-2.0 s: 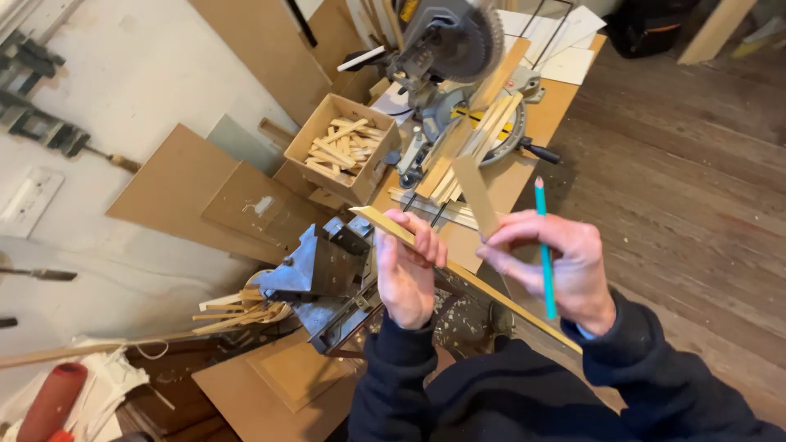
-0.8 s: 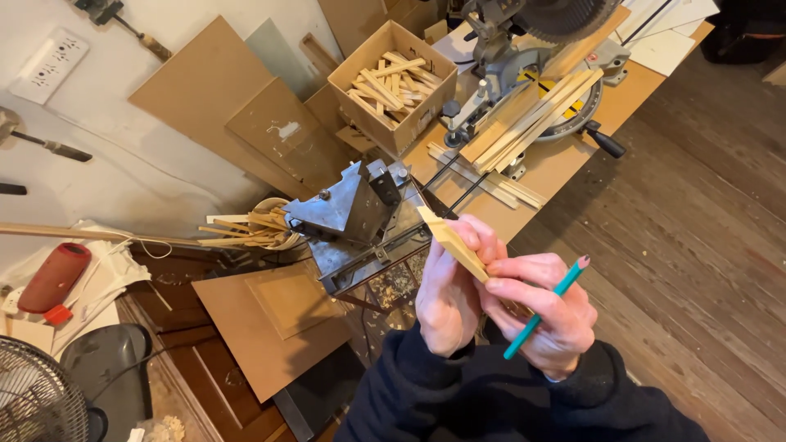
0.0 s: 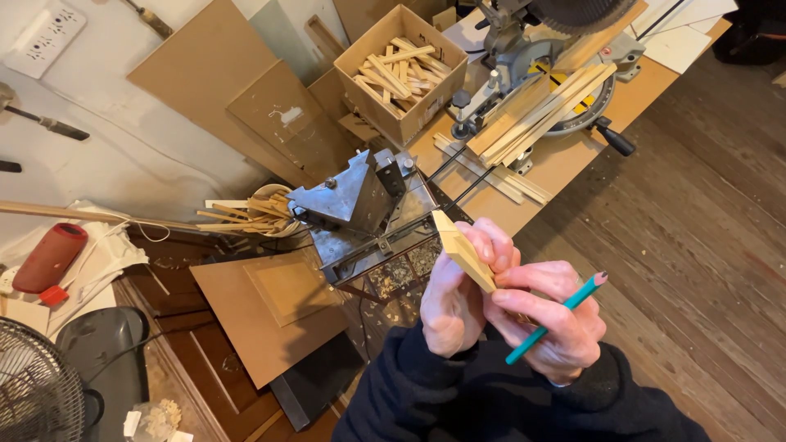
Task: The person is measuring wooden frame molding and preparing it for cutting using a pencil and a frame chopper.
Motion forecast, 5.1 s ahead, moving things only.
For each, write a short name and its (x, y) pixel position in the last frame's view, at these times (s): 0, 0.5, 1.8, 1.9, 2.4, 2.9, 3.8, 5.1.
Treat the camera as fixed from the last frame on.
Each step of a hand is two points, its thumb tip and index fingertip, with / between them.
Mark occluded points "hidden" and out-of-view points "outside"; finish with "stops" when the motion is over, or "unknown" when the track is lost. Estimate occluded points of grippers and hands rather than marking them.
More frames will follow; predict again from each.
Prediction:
teal pencil: (556, 318) (553, 322) (519, 285) (517, 280) (531, 268) (545, 267) (522, 270) (527, 302)
short mitered wooden molding piece: (469, 262) (466, 266) (452, 278) (452, 278) (464, 248) (481, 241) (475, 259) (449, 238)
long wooden molding strip: (445, 223) (442, 229) (438, 245) (437, 245) (460, 228) (537, 359) (461, 229) (500, 282)
left hand: (452, 265)/(483, 262) (472, 289)/(488, 259) (479, 325)/(484, 284) (487, 318)/(488, 287) (458, 252)/(522, 236) (502, 255)/(522, 231) (481, 271)/(519, 237) (451, 213)/(445, 211)
right hand: (474, 295)/(506, 291) (472, 308)/(505, 295) (449, 310)/(452, 254) (446, 299)/(447, 253) (456, 255)/(468, 229) (470, 249)/(481, 225) (454, 263)/(462, 238) (490, 294)/(494, 272)

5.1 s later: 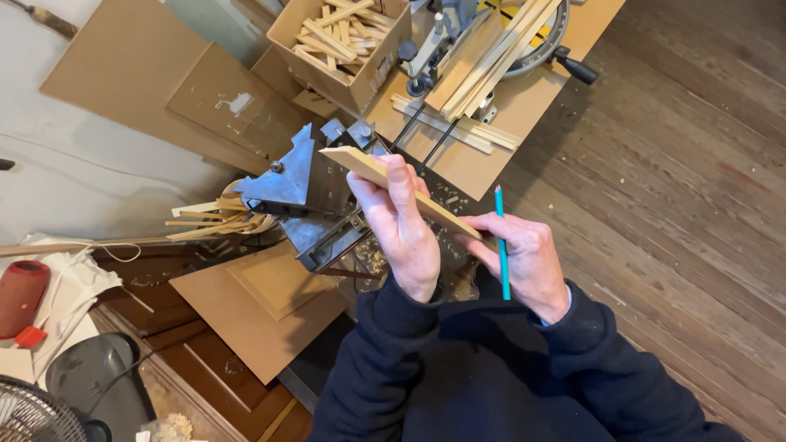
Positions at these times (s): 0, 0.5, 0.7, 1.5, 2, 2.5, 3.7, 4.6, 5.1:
teal pencil: (502, 243) (500, 248) (499, 264) (493, 273) (521, 310) (500, 307) (488, 304) (542, 291) (541, 259)
short mitered wooden molding piece: (405, 194) (381, 229) (369, 237) (357, 239) (347, 229) (343, 230) (338, 227) (360, 227) (259, 231)
long wooden molding strip: (467, 228) (482, 260) (472, 263) (471, 275) (469, 265) (478, 266) (473, 264) (460, 262) (441, 244)
left hand: (394, 167)/(391, 166) (364, 224)/(369, 203) (349, 243)/(361, 216) (434, 268)/(415, 217) (431, 252)/(421, 226) (431, 255)/(421, 226) (425, 254)/(416, 227) (422, 256)/(418, 224) (359, 235)/(343, 180)
right hand: (463, 242)/(463, 219) (463, 271)/(454, 239) (454, 277)/(454, 249) (448, 285)/(448, 261) (520, 308)/(480, 272) (478, 293)/(474, 282) (463, 295)/(460, 287) (516, 297)/(513, 282) (515, 264)/(512, 250)

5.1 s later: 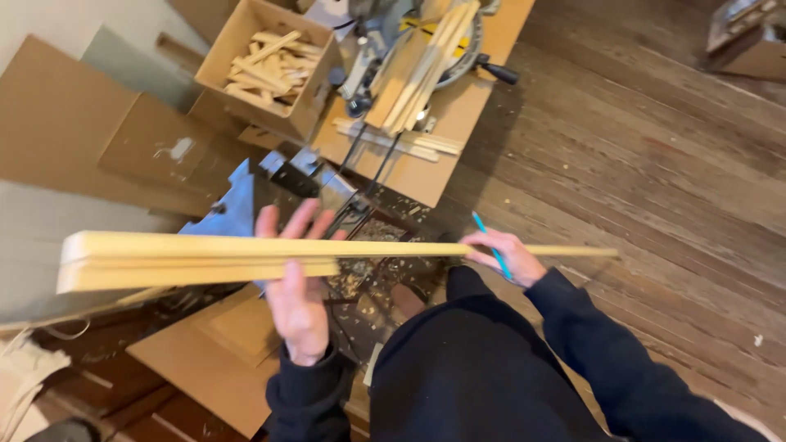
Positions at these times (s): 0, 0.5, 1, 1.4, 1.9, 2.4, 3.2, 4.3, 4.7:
teal pencil: (493, 246) (489, 93) (477, 30) (471, 26) (534, 30) (611, 82) (546, 128) (393, 151) (379, 143)
short mitered wooden molding piece: (200, 273) (198, 266) (312, 182) (339, 172) (400, 135) (391, 139) stops
long wooden molding strip: (393, 249) (371, 111) (399, 52) (376, 45) (405, 41) (442, 80) (386, 143) (341, 192) (342, 175)
left hand: (302, 255)/(278, 204) (290, 256)/(276, 222) (349, 208)/(355, 188) (367, 187)/(367, 169) (414, 123)/(411, 123) (400, 141)/(399, 139) (414, 152)/(397, 139) (260, 299)/(253, 282) (270, 283)/(264, 271)
right hand: (470, 255)/(465, 243) (470, 108)/(463, 96) (461, 49)/(456, 40) (458, 45)/(452, 35) (517, 51)/(505, 38) (592, 104)/(582, 88) (530, 147)/(518, 137) (382, 168)/(385, 159) (371, 162)/(376, 153)

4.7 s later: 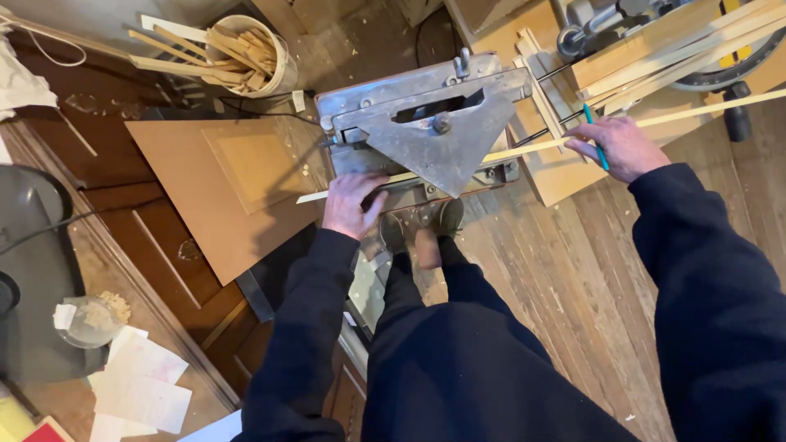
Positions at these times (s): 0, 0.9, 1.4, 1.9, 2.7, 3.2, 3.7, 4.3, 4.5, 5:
teal pencil: (594, 135) (529, 189) (517, 192) (514, 167) (511, 168) (514, 191) (518, 139) (514, 166) (519, 163) (687, 166)
long wooden molding strip: (547, 145) (564, 131) (552, 138) (543, 135) (543, 138) (546, 139) (560, 113) (587, 142) (577, 141) (671, 137)
right hand: (569, 146)/(574, 137) (524, 178)/(519, 160) (501, 178)/(497, 166) (491, 173)/(486, 160) (488, 172)/(486, 160) (496, 178)/(492, 166) (507, 145)/(498, 147) (491, 178)/(498, 165) (494, 178)/(504, 165) (652, 155)/(662, 149)

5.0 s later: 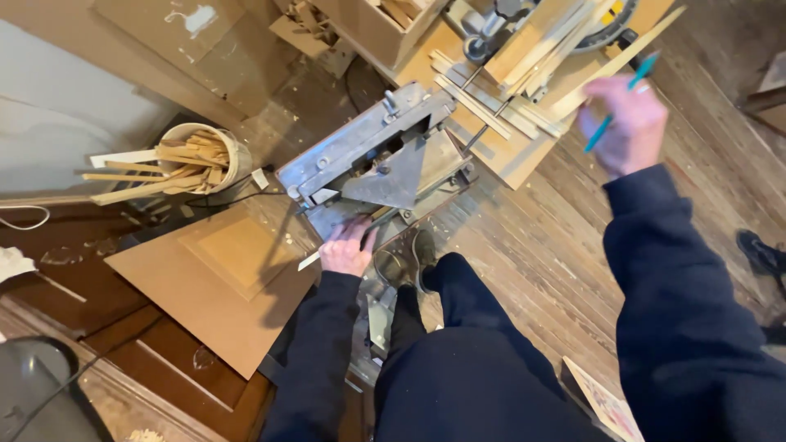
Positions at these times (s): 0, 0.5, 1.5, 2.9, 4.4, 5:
teal pencil: (620, 103) (740, 60) (473, 139) (480, 143) (480, 142) (476, 136)
long wooden molding strip: (596, 83) (683, 44) (643, 45) stops
right hand: (587, 104)/(592, 97) (700, 68)/(717, 55) (454, 125)/(457, 129) (463, 133)/(465, 130) (456, 124)/(460, 123) (456, 131)/(460, 123)

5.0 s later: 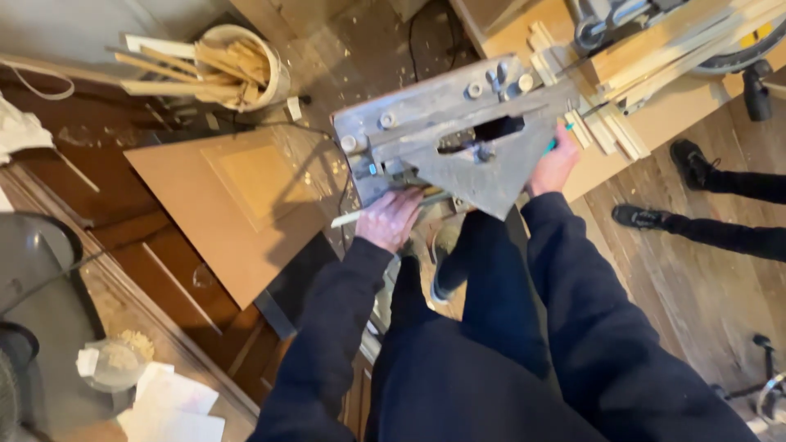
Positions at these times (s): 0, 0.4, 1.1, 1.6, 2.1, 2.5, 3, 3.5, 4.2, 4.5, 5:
right hand: (535, 129)/(542, 122) (538, 129)/(537, 130) (531, 134)/(539, 124) (533, 135)/(540, 130) (534, 135)/(542, 135) (541, 133)/(539, 134) (536, 136)/(543, 137) (538, 135)/(545, 129) (536, 134)/(544, 128) (540, 132)/(541, 134) (528, 143)/(537, 134)

